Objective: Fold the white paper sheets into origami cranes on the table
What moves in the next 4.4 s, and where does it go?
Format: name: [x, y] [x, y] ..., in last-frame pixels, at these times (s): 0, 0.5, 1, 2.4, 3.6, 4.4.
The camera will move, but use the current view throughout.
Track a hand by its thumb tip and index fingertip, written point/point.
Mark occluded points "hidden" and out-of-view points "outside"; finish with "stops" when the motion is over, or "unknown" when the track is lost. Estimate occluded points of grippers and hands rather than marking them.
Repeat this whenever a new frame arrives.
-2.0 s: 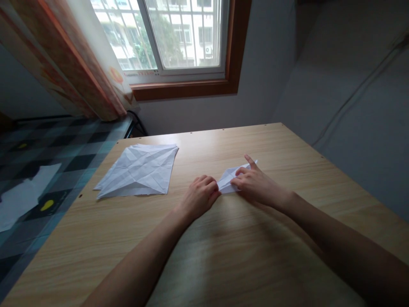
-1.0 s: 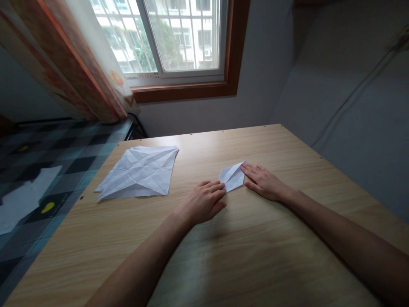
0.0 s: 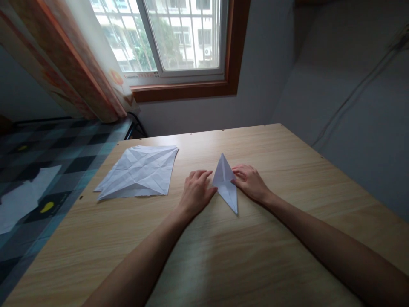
folded white origami paper: [225, 183] [228, 189] [227, 188] [232, 193] [224, 189] [245, 172]
left hand: [214, 187]/[214, 173] [218, 192]/[220, 190] [226, 198]/[218, 189] [221, 187]/[212, 165] [219, 185]/[216, 187] [211, 177]/[208, 170]
right hand: [233, 179]/[229, 175] [238, 185]/[229, 186] [231, 208]/[229, 183] [235, 178]/[234, 175] [238, 175]/[233, 179] [248, 169]/[249, 168]

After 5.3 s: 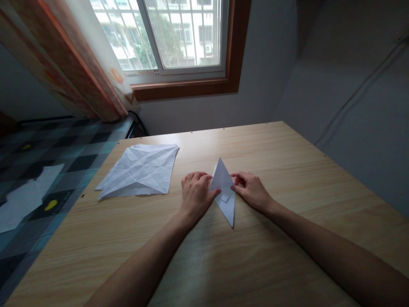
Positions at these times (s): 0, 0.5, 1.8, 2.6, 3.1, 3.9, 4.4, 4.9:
left hand: [218, 189]/[213, 179] [218, 202]/[219, 198] [212, 192]/[215, 189] [224, 201]/[220, 205] [220, 196]/[224, 193] [223, 207]/[228, 196] [223, 205]/[226, 197] [224, 204]/[226, 199]
right hand: [233, 186]/[228, 179] [239, 188]/[233, 193] [228, 208]/[227, 184] [230, 204]/[233, 202] [230, 194]/[228, 196] [231, 186]/[225, 178] [235, 190]/[227, 191] [242, 196]/[236, 195]

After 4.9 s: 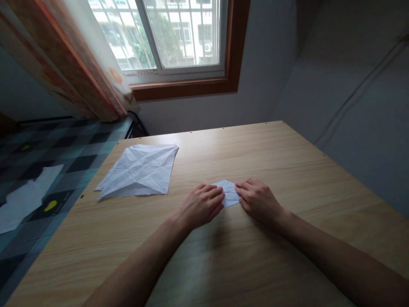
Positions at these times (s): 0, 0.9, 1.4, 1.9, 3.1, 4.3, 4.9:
folded white origami paper: [229, 194] [228, 196] [221, 192] [223, 193] [221, 185] [223, 190] [227, 191]
left hand: [223, 204]/[225, 199] [223, 201]/[224, 197] [224, 200]/[215, 176] [222, 202]/[213, 189] [219, 191]/[220, 175] [220, 196]/[221, 196] [223, 207]/[227, 199]
right hand: [241, 196]/[235, 195] [233, 190]/[230, 190] [228, 190]/[228, 193] [231, 191]/[229, 183] [229, 190]/[226, 194] [230, 194]/[227, 198] [232, 186]/[227, 181]

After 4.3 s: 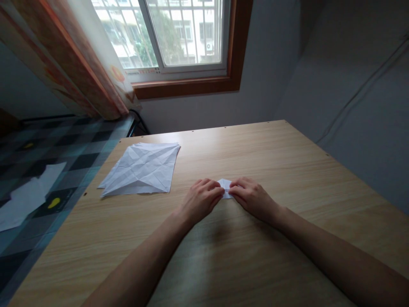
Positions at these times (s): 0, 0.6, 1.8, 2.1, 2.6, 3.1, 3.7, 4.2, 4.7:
folded white origami paper: [225, 188] [229, 190] [228, 193] [227, 189] [223, 185] [224, 185] [223, 180] [221, 179] [215, 180]
left hand: [222, 195]/[223, 194] [226, 206]/[230, 198] [222, 197]/[225, 197] [219, 187]/[215, 182] [224, 185]/[216, 176] [221, 183]/[212, 178] [224, 185]/[220, 187] [221, 183]/[221, 189] [219, 180]/[221, 186]
right hand: [232, 193]/[229, 196] [234, 185]/[229, 180] [231, 190]/[224, 183] [227, 186]/[227, 184] [226, 181]/[229, 174] [225, 181]/[229, 184] [226, 184]/[231, 178] [225, 189]/[226, 184] [224, 194]/[222, 190]

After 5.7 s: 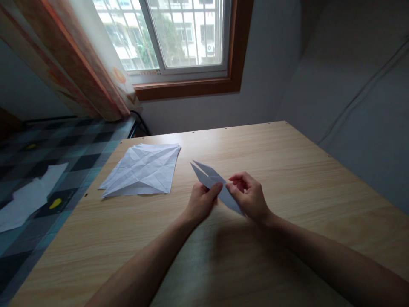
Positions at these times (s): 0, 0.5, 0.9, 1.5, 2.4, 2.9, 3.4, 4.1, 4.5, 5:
folded white origami paper: [219, 187] [218, 190] [224, 194] [226, 189] [226, 191] [222, 188] [220, 192] [223, 177] [223, 175] [224, 174]
left hand: [221, 185]/[221, 195] [217, 180]/[216, 185] [222, 183]/[219, 180] [218, 193]/[223, 183] [224, 188]/[219, 188] [219, 182]/[221, 184] [213, 190]/[217, 184] [223, 187]/[212, 185] [222, 186]/[218, 184] [228, 191]/[223, 185]
right hand: [227, 184]/[230, 182] [223, 190]/[224, 184] [226, 186]/[228, 184] [236, 190]/[227, 186] [229, 186]/[232, 177] [229, 189]/[222, 186] [228, 192]/[224, 185] [227, 187]/[233, 178] [224, 191]/[226, 186] [223, 194]/[227, 186]

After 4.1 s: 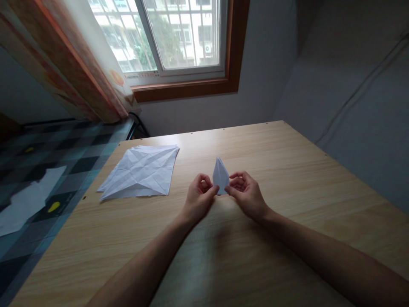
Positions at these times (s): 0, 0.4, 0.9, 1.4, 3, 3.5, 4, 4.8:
folded white origami paper: [220, 177] [221, 176] [222, 174] [223, 176] [220, 186] [220, 192] [223, 193] [224, 193]
left hand: [221, 188]/[210, 186] [219, 187]/[216, 185] [226, 192]/[221, 185] [224, 188]/[226, 185] [220, 185]/[222, 184] [218, 182]/[221, 185] [221, 185]/[223, 183] [225, 191]/[225, 186]
right hand: [225, 188]/[231, 178] [222, 191]/[224, 187] [221, 194]/[225, 187] [223, 196]/[227, 185] [227, 192]/[228, 183] [227, 195]/[231, 178] [227, 193]/[232, 174] [228, 194]/[235, 188]

